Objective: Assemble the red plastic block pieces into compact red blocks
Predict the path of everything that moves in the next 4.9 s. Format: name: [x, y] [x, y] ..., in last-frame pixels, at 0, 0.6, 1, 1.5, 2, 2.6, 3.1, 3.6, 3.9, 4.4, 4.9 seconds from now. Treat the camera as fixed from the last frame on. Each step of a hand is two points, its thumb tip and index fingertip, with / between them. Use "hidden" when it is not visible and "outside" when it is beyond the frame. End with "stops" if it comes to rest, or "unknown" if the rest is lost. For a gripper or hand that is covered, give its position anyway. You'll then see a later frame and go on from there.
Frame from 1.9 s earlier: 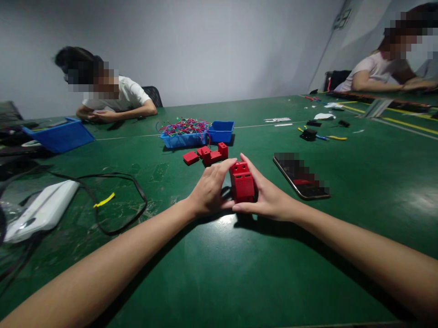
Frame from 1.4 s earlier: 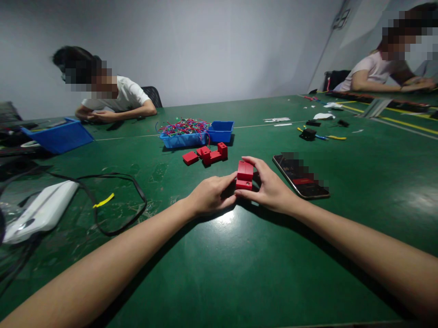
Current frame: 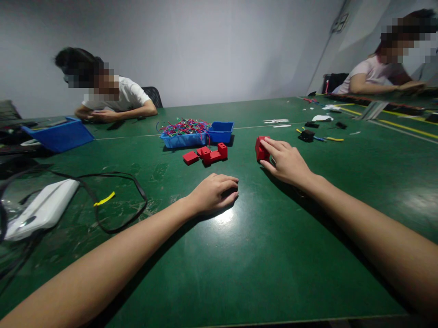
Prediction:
red U-shaped plastic base: [215, 155] [215, 155] [215, 155] [215, 155] [215, 155] [219, 154] [216, 157] [224, 165] [229, 175] [225, 169] [239, 170]
left hand: [237, 196]/[239, 192] [237, 195]/[240, 192] [237, 195]/[240, 191] [236, 193]/[239, 188] [228, 182]/[228, 170] [218, 174]/[214, 152] [225, 178]/[225, 157] [227, 181]/[234, 165] [231, 189]/[241, 177] [229, 180]/[232, 169] [228, 189]/[245, 185]
right hand: [262, 161]/[260, 142] [264, 158]/[263, 139] [265, 156]/[269, 139] [238, 194]/[232, 180] [241, 195]/[233, 181] [241, 195]/[233, 180] [242, 195]/[234, 179] [246, 186]/[234, 180] [248, 189]/[241, 188] [246, 180]/[240, 178] [242, 173]/[238, 176]

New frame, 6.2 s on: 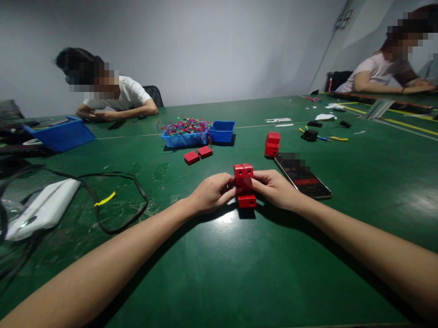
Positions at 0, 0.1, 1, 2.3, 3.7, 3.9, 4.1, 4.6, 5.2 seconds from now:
left hand: [237, 191]/[236, 189] [237, 189]/[238, 187] [239, 190]/[237, 187] [235, 183]/[236, 187] [234, 181]/[230, 191] [234, 181]/[231, 191] [235, 182]/[233, 190] [238, 187]/[238, 187] [242, 195]/[245, 169]
right hand: [244, 181]/[235, 185] [244, 181]/[235, 186] [245, 182]/[236, 188] [244, 183]/[235, 188] [244, 182]/[237, 190] [244, 183]/[237, 190] [244, 182]/[236, 189] [248, 171]/[242, 179] [247, 181]/[244, 191]

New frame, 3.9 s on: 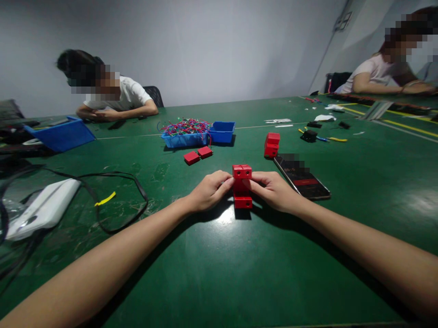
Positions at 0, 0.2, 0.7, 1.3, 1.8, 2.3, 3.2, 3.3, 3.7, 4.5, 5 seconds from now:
red U-shaped plastic base: [242, 187] [242, 187] [248, 179] [248, 188] [243, 182] [229, 177] [234, 172] [235, 174] [236, 181] [248, 185] [237, 171]
left hand: [233, 181]/[230, 191] [234, 182]/[232, 189] [236, 186]/[237, 187] [240, 195]/[244, 169] [235, 186]/[230, 172] [225, 162]/[220, 169] [235, 177]/[226, 173] [235, 177]/[226, 172] [242, 197]/[234, 168] [242, 199]/[246, 173] [230, 168]/[227, 163]
right hand: [243, 182]/[236, 190] [243, 182]/[235, 189] [247, 171]/[241, 179] [245, 181]/[242, 191] [251, 163]/[240, 176] [244, 179]/[244, 165] [243, 189]/[240, 163] [243, 189]/[240, 163] [244, 195]/[238, 176] [243, 194]/[237, 175] [241, 183]/[240, 170]

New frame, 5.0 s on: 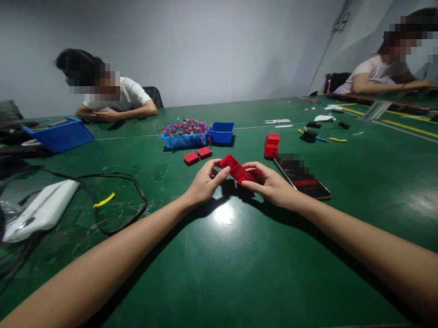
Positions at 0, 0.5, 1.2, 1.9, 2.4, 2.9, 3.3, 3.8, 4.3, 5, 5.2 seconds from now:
red U-shaped plastic base: [237, 171] [241, 176] [242, 181] [244, 181] [240, 173] [241, 178] [240, 182] [240, 182] [237, 172] [233, 179] [237, 176]
left hand: [229, 168]/[227, 163] [238, 188]/[234, 171] [235, 190]/[234, 177] [238, 195]/[236, 180] [233, 183]/[228, 171] [235, 189]/[232, 180] [231, 190]/[234, 177] [235, 190]/[236, 178] [237, 177]/[230, 178] [226, 163]/[221, 166] [237, 188]/[227, 166]
right hand: [241, 184]/[240, 170] [250, 165]/[245, 170] [250, 165]/[242, 174] [245, 191]/[240, 176] [243, 184]/[241, 173] [241, 189]/[241, 171] [243, 194]/[237, 175] [243, 193]/[236, 175] [244, 172]/[248, 173] [238, 197]/[240, 181] [240, 191]/[241, 176]

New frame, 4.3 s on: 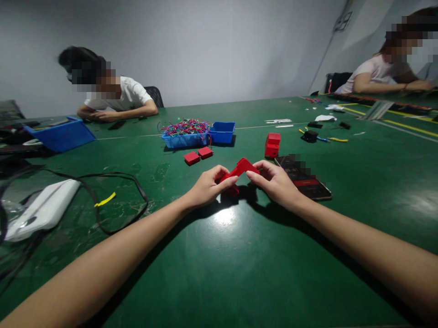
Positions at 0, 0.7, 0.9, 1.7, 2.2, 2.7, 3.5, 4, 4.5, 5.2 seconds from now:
red U-shaped plastic base: [237, 173] [234, 181] [238, 177] [238, 174] [232, 175] [235, 179] [244, 185] [245, 182] [241, 183] [240, 185]
left hand: [238, 179]/[231, 180] [227, 164]/[222, 167] [237, 189]/[228, 168] [230, 180]/[230, 162] [228, 171]/[223, 161] [229, 175]/[227, 165] [237, 192]/[240, 166] [236, 190]/[235, 157] [233, 183]/[234, 155] [229, 182]/[230, 165]
right hand: [245, 173]/[248, 174] [239, 198]/[240, 182] [241, 193]/[242, 177] [239, 192]/[239, 170] [237, 194]/[233, 175] [239, 201]/[231, 176] [242, 192]/[234, 191] [244, 180]/[237, 181] [242, 183]/[236, 185] [241, 185]/[238, 190]

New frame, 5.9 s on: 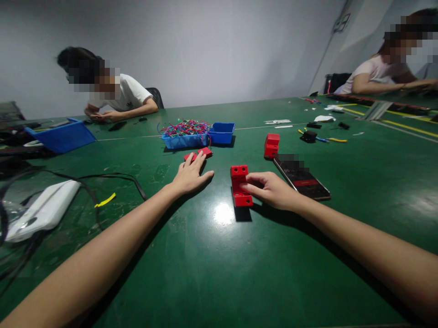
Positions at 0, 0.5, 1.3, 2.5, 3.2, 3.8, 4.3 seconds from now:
small red plastic cover: [205, 152] [204, 152] [207, 154] [224, 172] [248, 169] stops
small red plastic cover: [190, 158] [189, 158] [189, 158] hidden hidden hidden [222, 176]
left hand: [212, 172]/[206, 155] [214, 173]/[207, 155] [212, 168]/[209, 155] [230, 207]/[233, 161] [230, 205]/[232, 159] stops
right hand: [241, 187]/[239, 191] [240, 186]/[239, 191] [240, 187]/[240, 191] [239, 180]/[237, 184] [237, 188]/[238, 193] [244, 183]/[241, 165] [245, 173]/[251, 160]

